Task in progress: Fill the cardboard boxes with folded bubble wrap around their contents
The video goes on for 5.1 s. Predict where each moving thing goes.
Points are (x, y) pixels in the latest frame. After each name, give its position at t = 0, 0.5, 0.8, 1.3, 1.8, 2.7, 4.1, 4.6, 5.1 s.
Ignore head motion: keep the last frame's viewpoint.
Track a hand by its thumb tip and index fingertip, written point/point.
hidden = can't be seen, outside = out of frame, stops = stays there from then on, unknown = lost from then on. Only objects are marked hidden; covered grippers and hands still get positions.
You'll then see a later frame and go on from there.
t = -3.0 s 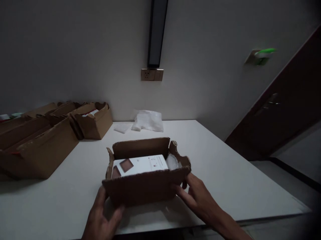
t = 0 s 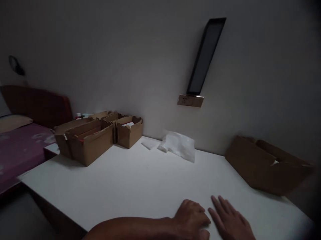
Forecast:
cardboard box with white and blue packets: (129, 131) (129, 131) (131, 133) (144, 161) (146, 161) (140, 167) (152, 169) (152, 169) (150, 174)
long bubble wrap strip: (180, 145) (180, 145) (180, 145) (180, 145) (180, 145) (180, 145) hidden (203, 205) (203, 205)
left hand: (209, 236)/(211, 227) (139, 131)/(139, 122) (134, 130)/(133, 127) (118, 162)/(125, 160) (108, 149)/(105, 140) (119, 188)/(119, 171) (134, 180)/(132, 169) (131, 183)/(132, 170) (125, 189)/(126, 177)
right hand: (212, 212)/(209, 201) (151, 202)/(151, 185) (155, 201)/(154, 188) (163, 195)/(162, 183) (165, 191)/(163, 186) (166, 202)/(162, 194) unknown

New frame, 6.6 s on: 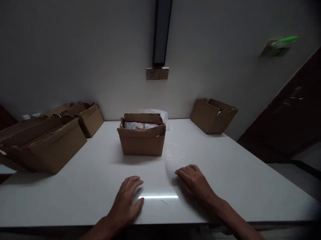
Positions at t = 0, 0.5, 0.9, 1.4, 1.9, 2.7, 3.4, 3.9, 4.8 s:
cardboard box with white and blue packets: (142, 135) (142, 135) (142, 135) (142, 135) (142, 135) (142, 135) (144, 134) (138, 161) (137, 162)
long bubble wrap strip: (176, 160) (156, 190) (159, 186) (160, 181) (157, 187) (153, 199) (164, 188) (137, 148) (133, 164)
left hand: (138, 197)/(143, 182) (137, 206)/(141, 207) (143, 209)/(146, 211) (152, 192)/(154, 178) (147, 195)/(151, 186) (143, 202)/(147, 175) (128, 134)/(133, 134) (116, 184)/(126, 185) (97, 184)/(96, 172)
right hand: (181, 175)/(174, 176) (154, 163)/(151, 160) (171, 176)/(166, 170) (168, 206)/(160, 200) (169, 208)/(161, 198) (163, 201)/(158, 193) (170, 185)/(163, 181) (146, 144)/(146, 143) (188, 143)/(184, 137)

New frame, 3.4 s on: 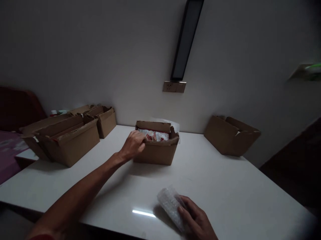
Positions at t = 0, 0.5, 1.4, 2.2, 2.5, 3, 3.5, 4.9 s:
cardboard box with white and blue packets: (156, 144) (150, 171) (149, 172) (221, 207) (224, 198) (304, 189) (271, 168) (271, 168)
long bubble wrap strip: (172, 207) (151, 158) (145, 174) hidden hidden hidden hidden hidden
left hand: (142, 142)/(146, 143) (129, 190)/(138, 193) (109, 186)/(110, 174) (175, 202)/(175, 183) (181, 188)/(182, 180) (191, 203)/(196, 195) (190, 205)/(198, 202) (89, 133)/(93, 123)
right hand: (179, 205)/(172, 198) (161, 155)/(160, 155) (205, 162)/(200, 156) outside/(245, 232) (236, 230)/(262, 205) (294, 198)/outside (263, 223)/(263, 217) (170, 188)/(165, 174)

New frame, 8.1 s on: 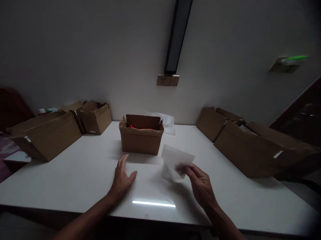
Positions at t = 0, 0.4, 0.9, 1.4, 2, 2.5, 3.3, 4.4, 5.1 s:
cardboard box with red packets: (142, 135) (142, 135) (142, 135) (142, 135) (142, 135) (142, 135) (143, 134) (143, 173) (143, 170)
bubble wrap strip: (176, 162) (154, 183) (144, 187) (146, 178) (143, 184) (141, 192) (163, 182) (133, 175) (136, 179)
left hand: (134, 170)/(128, 155) (148, 191)/(142, 174) (143, 210)/(146, 204) (142, 185)/(137, 169) (138, 192)/(140, 180) (134, 194)/(139, 180) (132, 130)/(136, 130) (119, 191)/(129, 190) (116, 189)/(125, 182)
right hand: (185, 165)/(179, 166) (166, 164)/(162, 165) (154, 190)/(146, 182) (156, 199)/(150, 191) (155, 199)/(148, 193) (152, 190)/(148, 184) (171, 183)/(173, 185) (147, 170)/(148, 174) (146, 163)/(145, 164)

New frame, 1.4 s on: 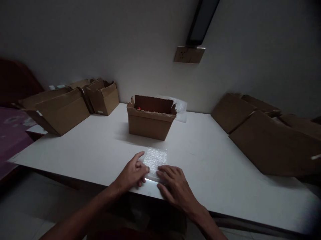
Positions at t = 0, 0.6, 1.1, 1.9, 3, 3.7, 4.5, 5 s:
cardboard box with red packets: (151, 118) (151, 118) (151, 118) (154, 118) (152, 157) (153, 155) (183, 151) (207, 143)
bubble wrap strip: (154, 162) (151, 166) (149, 173) (172, 170) (146, 160) (148, 162) (177, 151) hidden
left hand: (149, 167)/(145, 152) (144, 172)/(147, 162) (140, 173)/(146, 162) (142, 112)/(146, 112) (126, 172)/(137, 172) (124, 170)/(133, 164) (148, 155)/(145, 140) (179, 138)/(176, 131)
right hand: (162, 182)/(156, 173) (161, 181)/(154, 175) (158, 173)/(154, 167) (181, 170)/(182, 172) (156, 155)/(156, 159) (156, 147)/(155, 148) (198, 171)/(200, 172) (224, 177)/(226, 164)

